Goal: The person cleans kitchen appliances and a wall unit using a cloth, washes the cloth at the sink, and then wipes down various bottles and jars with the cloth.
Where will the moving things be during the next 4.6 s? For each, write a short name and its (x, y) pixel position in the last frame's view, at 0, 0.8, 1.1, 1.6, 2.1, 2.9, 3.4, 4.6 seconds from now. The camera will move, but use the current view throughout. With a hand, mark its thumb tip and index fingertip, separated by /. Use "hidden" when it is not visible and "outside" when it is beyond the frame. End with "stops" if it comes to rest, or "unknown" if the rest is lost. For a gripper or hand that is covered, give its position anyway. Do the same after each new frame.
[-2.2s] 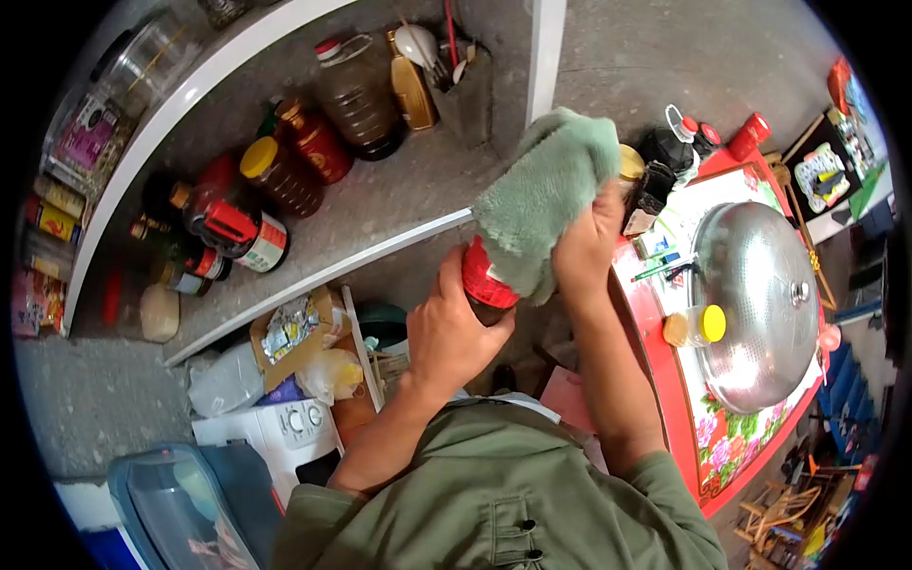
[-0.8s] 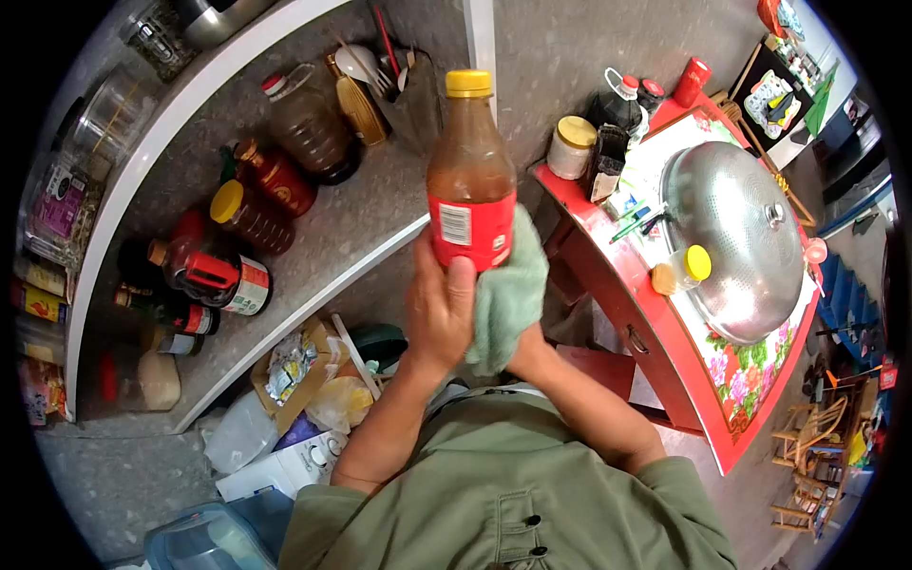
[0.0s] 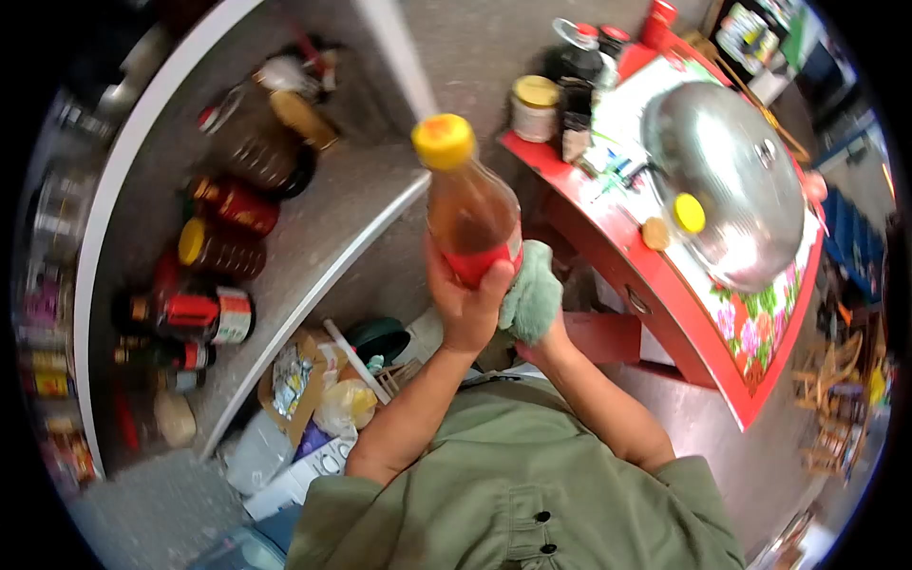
green cloth: (533, 292) (632, 318) (655, 278) (647, 281) (680, 299) (590, 282) (419, 295) (364, 269)
red-labelled cola bottle with yellow cap: (473, 225) (646, 261) (653, 222) (664, 297) (642, 209) (651, 191) stops
soy sauce jug with red handle: (197, 312) (197, 312) (197, 312) (197, 312) (197, 312) (197, 312) (187, 309) (386, 357)
left hand: (514, 265)/(465, 212) (653, 301)/(632, 239) (664, 259)/(645, 220) (660, 315)/(663, 265) (652, 237)/(633, 199) (455, 274)/(427, 252) (200, 304)/(184, 309) (328, 311)/(348, 351)
right hand: (498, 269)/(495, 247) (641, 277)/(625, 261) (649, 255)/(648, 236) (650, 279)/(644, 271) (706, 284)/(694, 281) (635, 246)/(585, 244) (449, 227)/(393, 252) (334, 242)/(324, 236)

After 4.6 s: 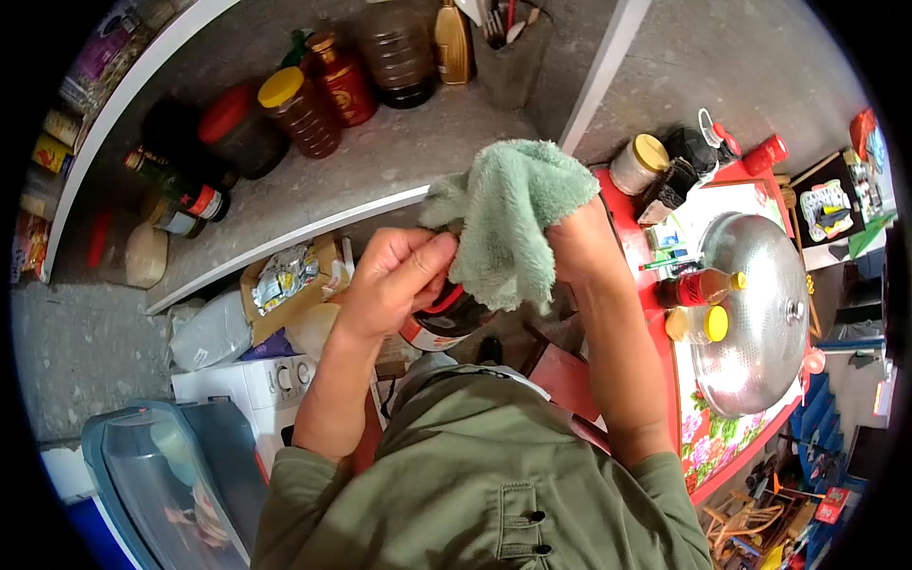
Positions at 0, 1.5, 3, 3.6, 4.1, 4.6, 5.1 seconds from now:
green cloth: (513, 217) (563, 299) (557, 249) (611, 311) (633, 339) (648, 430) (703, 439)
soy sauce jug with red handle: (445, 306) (502, 267) (581, 352) (570, 293) (678, 374) (727, 396) (715, 389)
left hand: (442, 233)/(434, 283) (441, 147)/(441, 217) (593, 422)/(550, 385) (548, 184)/(586, 211) (684, 376)/(664, 384) (724, 405)/(728, 402) (709, 406)/(712, 397)
right hand: (506, 175)/(486, 162) (534, 264)/(550, 212) (629, 279)/(577, 255) (614, 302)/(573, 293) (657, 369)/(650, 352) (680, 434)/(677, 428) (731, 460)/(726, 431)

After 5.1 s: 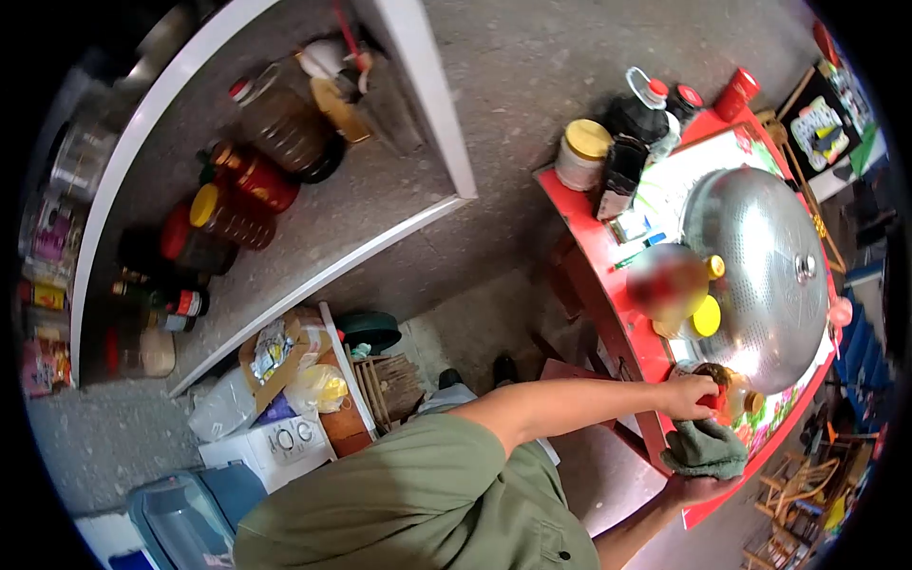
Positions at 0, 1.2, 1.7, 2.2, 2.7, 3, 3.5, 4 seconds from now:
green cloth: (704, 450) (460, 291) (300, 331) (405, 339) (477, 312) (544, 329) (370, 353) (412, 361)
ribbed amber jar with yellow lid: (232, 217) (237, 272) (327, 335) (376, 365) (456, 406) (453, 351) (288, 262) (334, 313)
left hand: (707, 414)/(711, 400) (257, 281)/(229, 268) (339, 361)/(331, 308) (425, 393)/(417, 324) (412, 413)/(506, 368) (415, 392)/(468, 339) (281, 342)/(280, 274) (354, 388)/(318, 295)
right hand: (737, 473)/(732, 437) (484, 300)/(472, 251) (294, 308)/(288, 297) (396, 375)/(384, 338) (490, 322)/(496, 257) (529, 311)/(533, 253) (327, 359)/(343, 298) (383, 293)/(366, 291)

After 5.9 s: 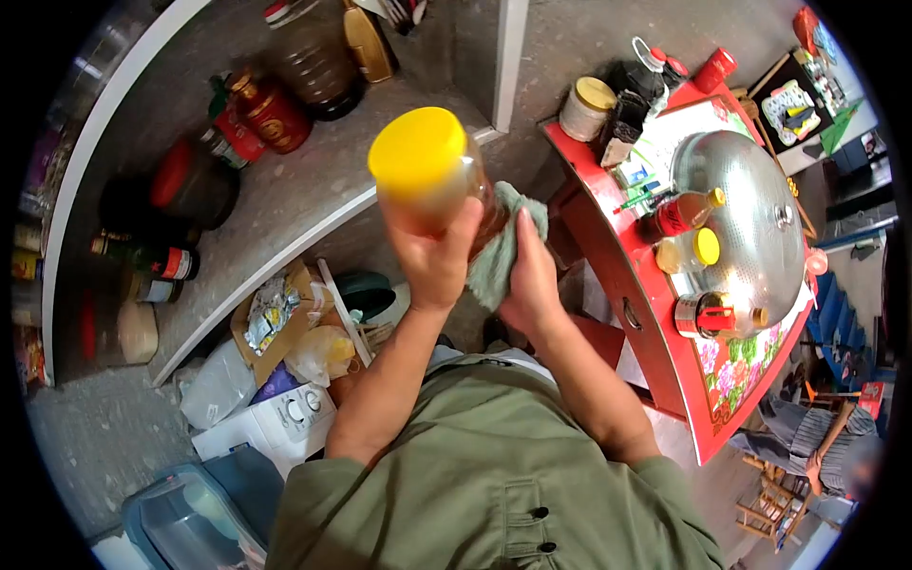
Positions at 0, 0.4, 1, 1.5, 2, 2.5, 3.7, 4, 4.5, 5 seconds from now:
green cloth: (502, 249) (606, 300) (710, 360) (749, 382) (733, 398) (599, 304) (427, 167) (470, 155) (504, 234) (497, 240)
ribbed amber jar with yellow lid: (435, 182) (578, 243) (701, 338) (731, 355) stops
large clear oil jug with red cap: (316, 61) (316, 61) (316, 61) (316, 61) (316, 61) (318, 62) (366, 172) (367, 194) (379, 187) (422, 191)
left hand: (467, 200)/(415, 164) (582, 290)/(567, 210) (656, 370)/(684, 329) (638, 352)/(648, 322) (374, 132)/(352, 114) (319, 13)/(287, 9) (361, 104)/(329, 93) (291, 108)/(303, 83) (299, 106)/(292, 95) (452, 150)/(378, 119)
right hand: (525, 209)/(484, 205) (562, 246)/(545, 240) (670, 361)/(705, 339) (728, 366)/(745, 368) (737, 384)/(729, 387) (616, 321)/(623, 293) (373, 180)/(374, 101) (405, 142)/(382, 115) (470, 179)/(441, 175) (464, 175)/(443, 166)

